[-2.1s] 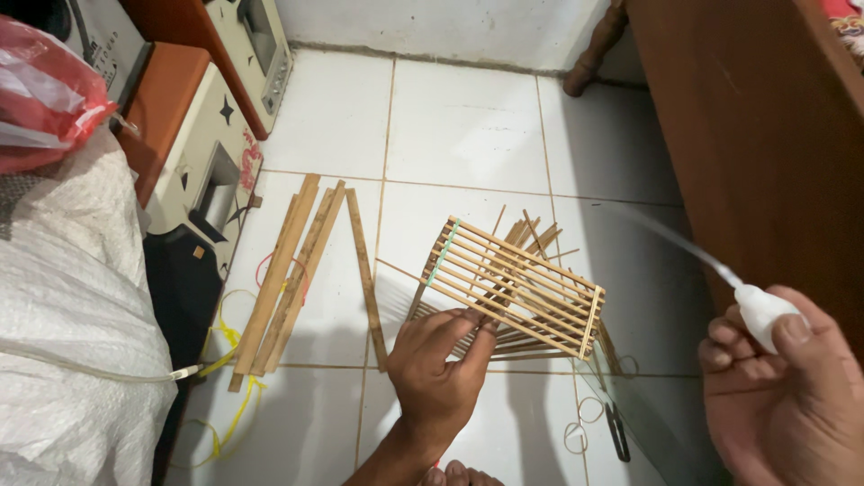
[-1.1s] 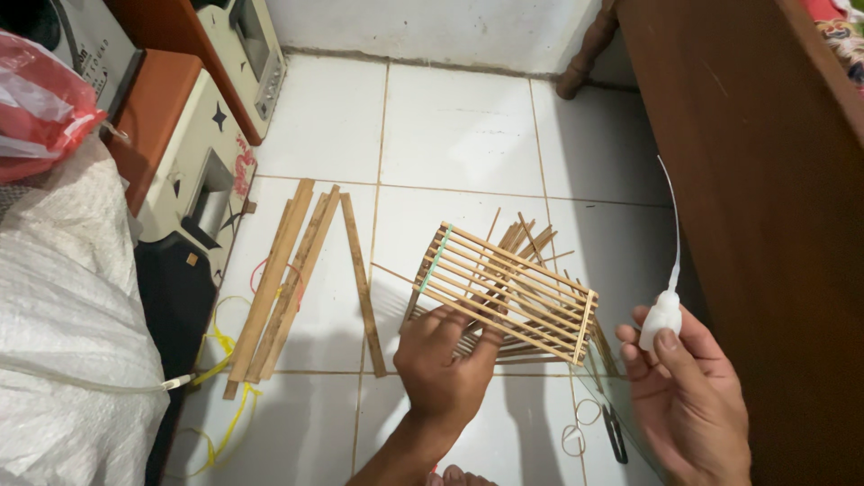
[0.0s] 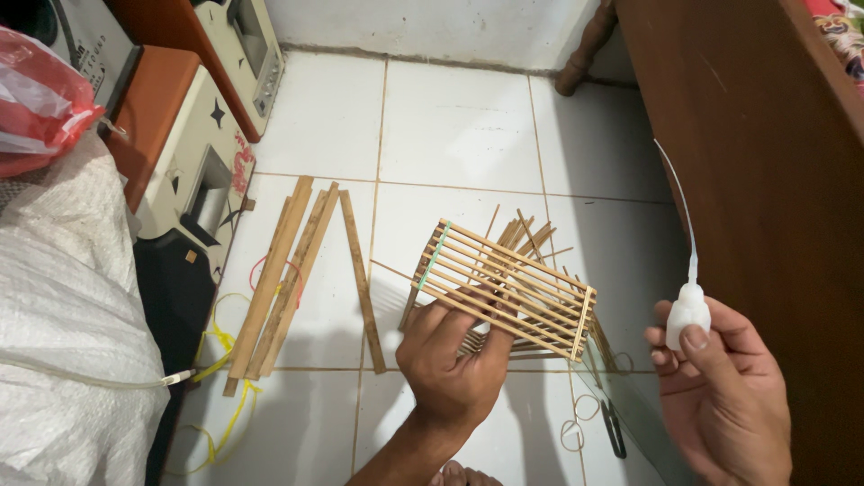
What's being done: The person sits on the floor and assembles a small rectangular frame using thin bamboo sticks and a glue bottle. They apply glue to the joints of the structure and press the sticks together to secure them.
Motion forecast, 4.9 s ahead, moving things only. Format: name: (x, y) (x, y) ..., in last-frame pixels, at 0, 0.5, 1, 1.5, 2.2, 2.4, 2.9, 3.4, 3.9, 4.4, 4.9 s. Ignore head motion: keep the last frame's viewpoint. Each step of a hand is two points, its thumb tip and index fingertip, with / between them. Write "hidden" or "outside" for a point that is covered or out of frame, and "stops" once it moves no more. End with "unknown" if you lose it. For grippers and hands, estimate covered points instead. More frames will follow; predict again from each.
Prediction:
white glue bottle with long thin nozzle: (689, 316) (688, 317) (712, 314) (741, 307) (741, 304) (744, 304) (753, 298) (742, 301) (736, 308) stops
right hand: (693, 328)/(690, 304) (693, 331)/(689, 304) (721, 327)/(714, 295) (757, 319)/(755, 315) (753, 316)/(754, 310) (758, 314)/(758, 305) (768, 301)/(767, 298) (764, 303)/(754, 284) (752, 309)/(745, 288) stops

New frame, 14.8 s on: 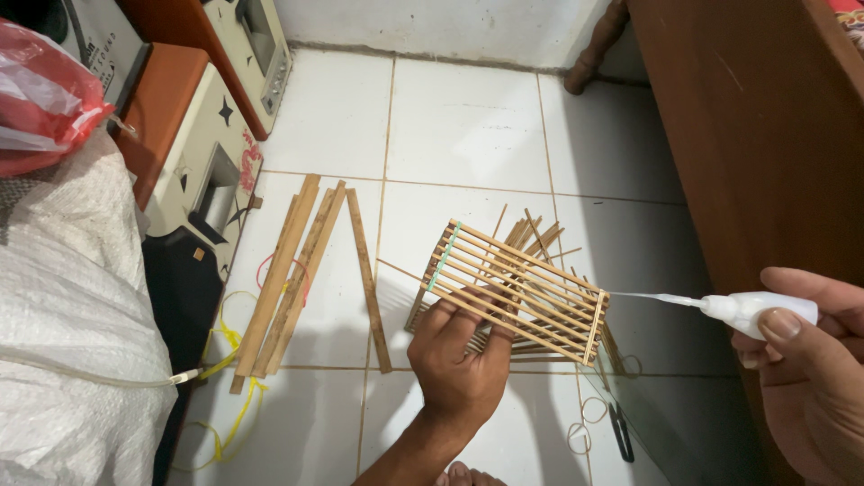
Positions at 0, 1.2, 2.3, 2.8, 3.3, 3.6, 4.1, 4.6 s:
white glue bottle with long thin nozzle: (760, 312) (762, 306) (739, 324) stops
left hand: (504, 310)/(490, 285) (508, 305)/(493, 283) (503, 320)/(481, 295) (498, 321)/(484, 305) stops
right hand: (777, 317)/(773, 291) (778, 308)/(777, 284) (755, 326)/(748, 300) stops

